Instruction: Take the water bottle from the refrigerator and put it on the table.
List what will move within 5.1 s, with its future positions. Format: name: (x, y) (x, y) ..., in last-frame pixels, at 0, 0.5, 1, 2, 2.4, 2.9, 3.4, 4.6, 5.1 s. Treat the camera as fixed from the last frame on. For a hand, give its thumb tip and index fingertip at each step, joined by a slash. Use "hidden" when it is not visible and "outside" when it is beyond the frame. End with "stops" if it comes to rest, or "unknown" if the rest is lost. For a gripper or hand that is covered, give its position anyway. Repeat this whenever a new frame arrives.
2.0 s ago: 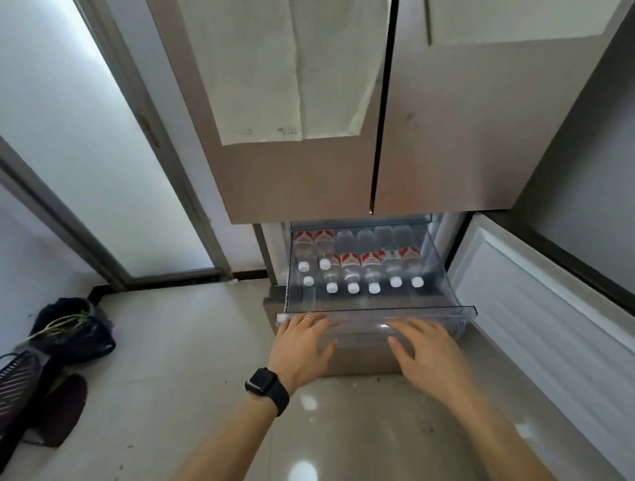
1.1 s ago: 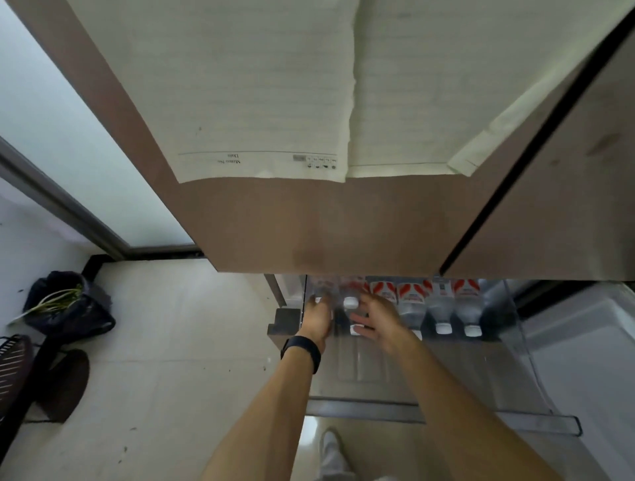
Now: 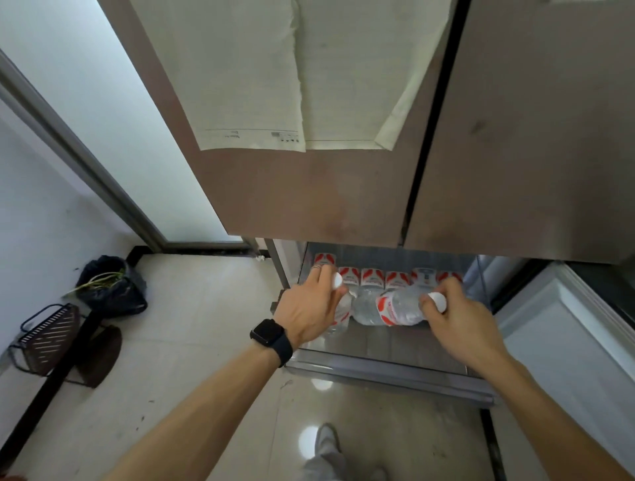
clear water bottle with red label: (340, 307) (373, 326) (370, 318) (287, 302) outside hidden hidden hidden hidden
clear water bottle with red label: (395, 306) (403, 332) (403, 326) (384, 314) (125, 459) hidden hidden hidden hidden
left hand: (344, 287)/(332, 279) (375, 316)/(372, 298) (376, 330)/(359, 286) (306, 316)/(278, 286) outside unknown
right hand: (424, 297)/(437, 301) (402, 317)/(406, 308) (397, 346)/(424, 309) (367, 332)/(385, 293) outside/(132, 411) unknown

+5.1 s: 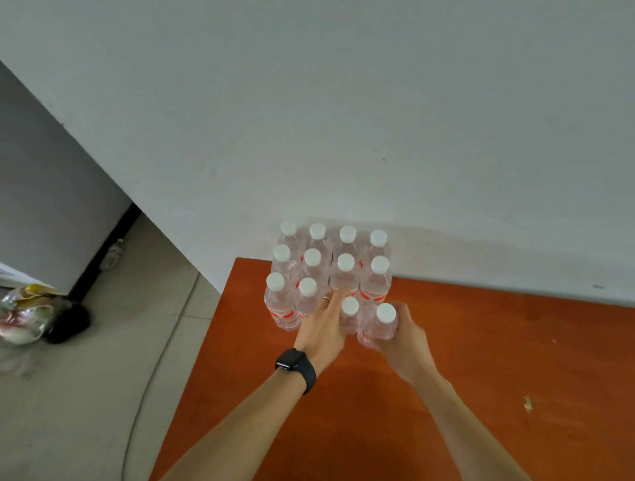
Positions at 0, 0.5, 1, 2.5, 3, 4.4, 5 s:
clear water bottle with red label: (377, 325) (377, 317) (373, 313) hidden hidden hidden hidden
left hand: (342, 324)/(353, 277) (348, 296)/(348, 280) (343, 297)/(342, 281) unknown

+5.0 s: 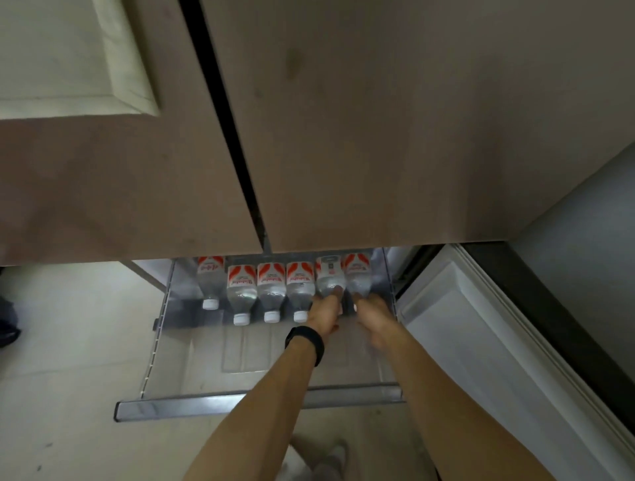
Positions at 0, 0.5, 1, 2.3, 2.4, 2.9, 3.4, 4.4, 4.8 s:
clear water bottle with red label: (330, 278) (322, 295) (328, 335) (224, 363) (123, 411) hidden hidden hidden hidden
clear water bottle with red label: (358, 276) (366, 301) (361, 343) (335, 351) (272, 387) hidden hidden hidden hidden
left hand: (339, 286)/(336, 288) (321, 307)/(301, 301) (338, 314)/(320, 298) (262, 372)/(225, 322) (186, 411)/(130, 354) unknown
right hand: (352, 288)/(349, 294) (361, 331)/(387, 323) (358, 316)/(371, 304) (318, 366)/(340, 312) (261, 397)/(281, 334) unknown

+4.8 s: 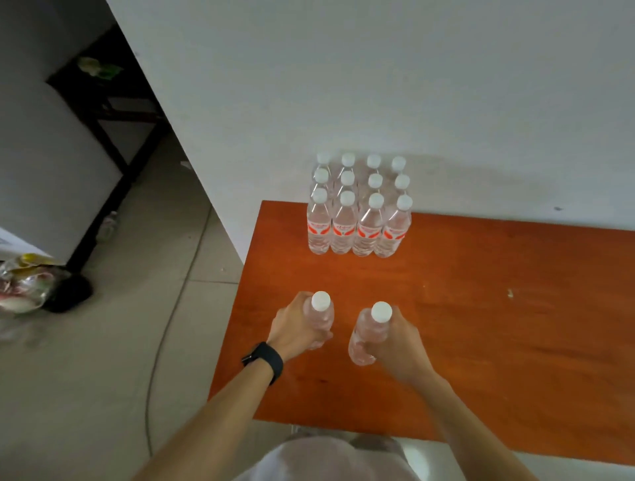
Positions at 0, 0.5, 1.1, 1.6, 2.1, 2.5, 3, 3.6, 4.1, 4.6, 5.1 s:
clear water bottle with red label: (319, 317) (318, 246) (315, 236) (318, 243) (317, 242) (316, 242) (316, 242) hidden hidden hidden hidden
clear water bottle with red label: (369, 334) (356, 249) (344, 239) (346, 246) (344, 244) (342, 242) (342, 242) hidden hidden hidden hidden
left hand: (332, 328)/(316, 296) (332, 260)/(317, 233) (328, 251)/(306, 223) (328, 259)/(318, 235) (330, 258)/(318, 237) (317, 270)/(301, 248) (417, 310)/(422, 295) outside unknown
right hand: (361, 335)/(369, 323) (348, 262)/(355, 245) (332, 260)/(350, 230) (332, 263)/(346, 243) (333, 262)/(346, 239) (353, 268)/(367, 256) (451, 351)/(452, 333) unknown

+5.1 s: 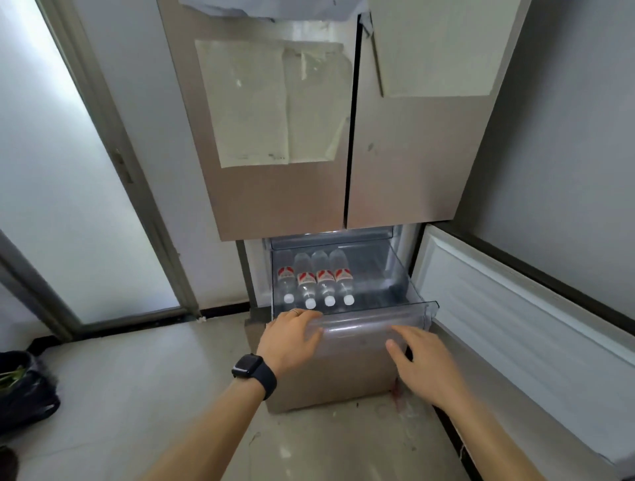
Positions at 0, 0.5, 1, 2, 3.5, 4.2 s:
clear water bottle with red label: (324, 278) (324, 278) (327, 278) (341, 277) (320, 266) outside
clear water bottle with red label: (342, 277) (342, 277) (345, 276) (374, 277) (368, 260) (163, 477)
left hand: (321, 327)/(320, 310) (339, 296)/(329, 296) (335, 286)/(333, 290) (338, 270)/(327, 264) (333, 276)/(316, 255) outside
right hand: (390, 341)/(389, 322) (365, 296)/(365, 290) (347, 291)/(346, 293) (384, 270)/(392, 270) (362, 273)/(366, 248) outside/(141, 451)

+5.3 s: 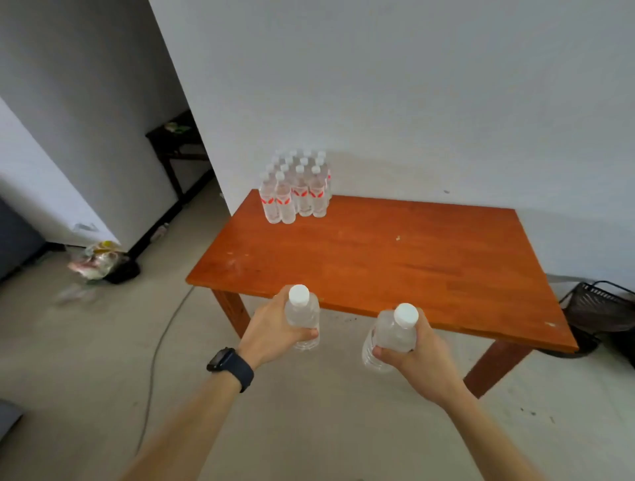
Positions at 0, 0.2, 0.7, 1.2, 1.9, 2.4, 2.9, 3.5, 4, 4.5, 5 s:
clear water bottle with red label: (303, 316) (298, 268) (288, 212) (298, 192) (301, 185) (295, 179) (295, 179) (295, 184) (295, 184) hidden hidden
clear water bottle with red label: (390, 337) (367, 285) (325, 226) (318, 205) (321, 204) (314, 197) (314, 197) (312, 195) (312, 195) hidden hidden
left hand: (320, 330)/(305, 293) (314, 280)/(300, 253) (298, 222)/(292, 205) (302, 200)/(302, 188) (307, 187)/(307, 183) (301, 179)/(295, 178) (302, 180)/(298, 176) (301, 167)/(305, 164) (393, 197)/(405, 193) outside unknown
right hand: (375, 351)/(394, 317) (356, 296)/(370, 270) (316, 227)/(330, 218) (310, 209)/(323, 199) (311, 207)/(325, 200) (305, 200)/(320, 194) (304, 199)/(320, 195) (318, 193)/(328, 188) (405, 204)/(416, 199) outside unknown

